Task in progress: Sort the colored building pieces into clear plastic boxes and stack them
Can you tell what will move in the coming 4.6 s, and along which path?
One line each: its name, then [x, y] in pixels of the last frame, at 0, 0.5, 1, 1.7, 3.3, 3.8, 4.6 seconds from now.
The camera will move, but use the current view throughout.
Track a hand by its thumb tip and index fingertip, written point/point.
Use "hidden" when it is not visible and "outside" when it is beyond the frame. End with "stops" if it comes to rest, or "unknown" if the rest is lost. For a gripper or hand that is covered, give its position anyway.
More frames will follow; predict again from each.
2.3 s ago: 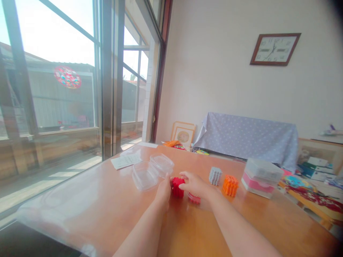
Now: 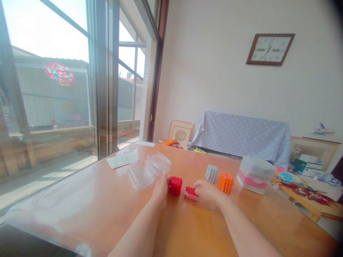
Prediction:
red gear-shaped building piece: [176, 181] [176, 181] [186, 177] [191, 191] hidden hidden hidden
left hand: [166, 172]/[174, 177] [166, 171]/[175, 177] [166, 172]/[173, 177] [166, 172]/[173, 177] [167, 172]/[173, 177] [168, 173]/[173, 177] [179, 185]/[184, 172]
right hand: [197, 193]/[197, 192] [180, 187]/[176, 180] [189, 184]/[186, 174] [199, 192]/[197, 189] unknown

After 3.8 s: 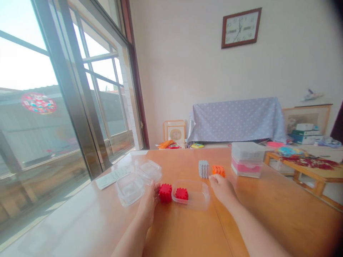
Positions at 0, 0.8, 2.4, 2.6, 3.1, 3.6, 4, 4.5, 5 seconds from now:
red gear-shaped building piece: [166, 188] [166, 188] [197, 192] [199, 195] [198, 196] [198, 196] [198, 196] [198, 196] hidden
red gear-shaped building piece: hidden hidden [169, 188] [169, 188] [169, 188] [169, 188] [167, 188] [195, 187] [199, 192]
left hand: [154, 183]/[162, 185] [164, 195]/[169, 178] [197, 199]/[198, 191] [198, 197]/[198, 190] [190, 188]/[194, 188] [161, 197]/[167, 183] [160, 194]/[165, 183] [192, 194]/[193, 185] [196, 199]/[196, 193]
right hand: [211, 178]/[211, 183] [208, 180]/[208, 189] stops

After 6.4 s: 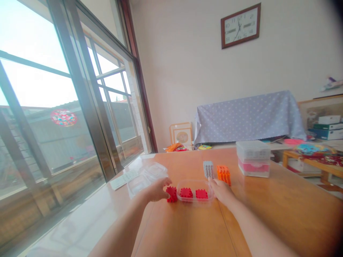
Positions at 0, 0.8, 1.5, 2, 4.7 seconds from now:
red gear-shaped building piece: [171, 190] [190, 183] [202, 192] stops
left hand: [167, 197]/[171, 184] [188, 187]/[189, 181] [197, 193]/[200, 190] [182, 184]/[186, 182] [174, 189]/[177, 184]

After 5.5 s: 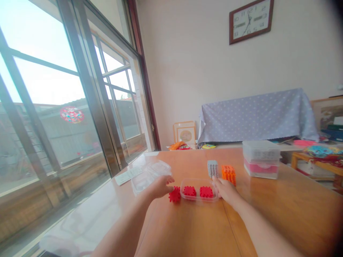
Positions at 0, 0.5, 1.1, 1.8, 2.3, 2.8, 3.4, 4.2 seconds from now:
red gear-shaped building piece: [175, 193] [174, 192] [174, 182] [190, 189] stops
red gear-shaped building piece: hidden hidden [175, 193] [175, 193] [175, 193] [175, 193] [174, 190] [197, 182]
left hand: [172, 190]/[174, 183] [172, 199]/[175, 191] [172, 181]/[172, 180] [187, 184]/[189, 181] [186, 189]/[192, 191] [173, 183]/[178, 181] [171, 198]/[174, 186] [193, 188]/[193, 182]
right hand: [213, 177]/[216, 189] [213, 178]/[216, 189] [212, 178]/[215, 189] [212, 177]/[214, 188] [212, 177]/[214, 188] [212, 188]/[212, 185] [211, 185]/[210, 183] [209, 182]/[209, 184]

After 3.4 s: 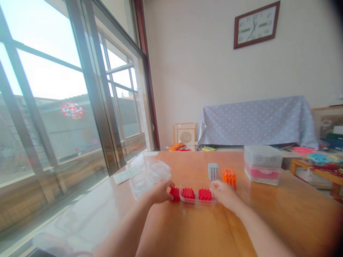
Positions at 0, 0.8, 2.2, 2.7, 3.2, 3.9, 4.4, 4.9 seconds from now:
red gear-shaped building piece: [175, 192] [198, 185] [202, 196] stops
red gear-shaped building piece: hidden hidden [174, 193] [174, 193] [172, 193] [185, 184] [184, 193] [182, 193]
left hand: [171, 199]/[174, 188] [194, 191]/[194, 184] [171, 183]/[172, 184] [167, 186]/[170, 184] stops
right hand: [211, 188]/[210, 186] [210, 185]/[210, 187] [206, 185]/[203, 183] [185, 191]/[183, 184] [175, 198]/[173, 191] [190, 188]/[187, 183] [189, 190]/[186, 186] [173, 198]/[173, 193]

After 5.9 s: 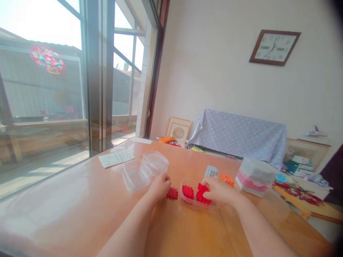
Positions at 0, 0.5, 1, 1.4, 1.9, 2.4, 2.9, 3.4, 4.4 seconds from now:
red gear-shaped building piece: [172, 193] [173, 191] [171, 186] [186, 182] [190, 192] [189, 190] [191, 188] [204, 195] [204, 193]
left hand: [168, 184]/[170, 182] [172, 198]/[174, 184] [169, 190]/[171, 182] [184, 189]/[186, 178] [185, 188]/[188, 179] [179, 187]/[186, 185] [179, 189]/[186, 186] [187, 188]/[193, 192] [196, 194]/[197, 195]
right hand: [209, 195]/[205, 188] [211, 197]/[207, 192] [205, 185]/[202, 182] [201, 184]/[195, 177] [200, 188]/[193, 180] [190, 197]/[187, 189] [191, 194]/[191, 190] [201, 185]/[198, 185] [209, 197]/[205, 191]

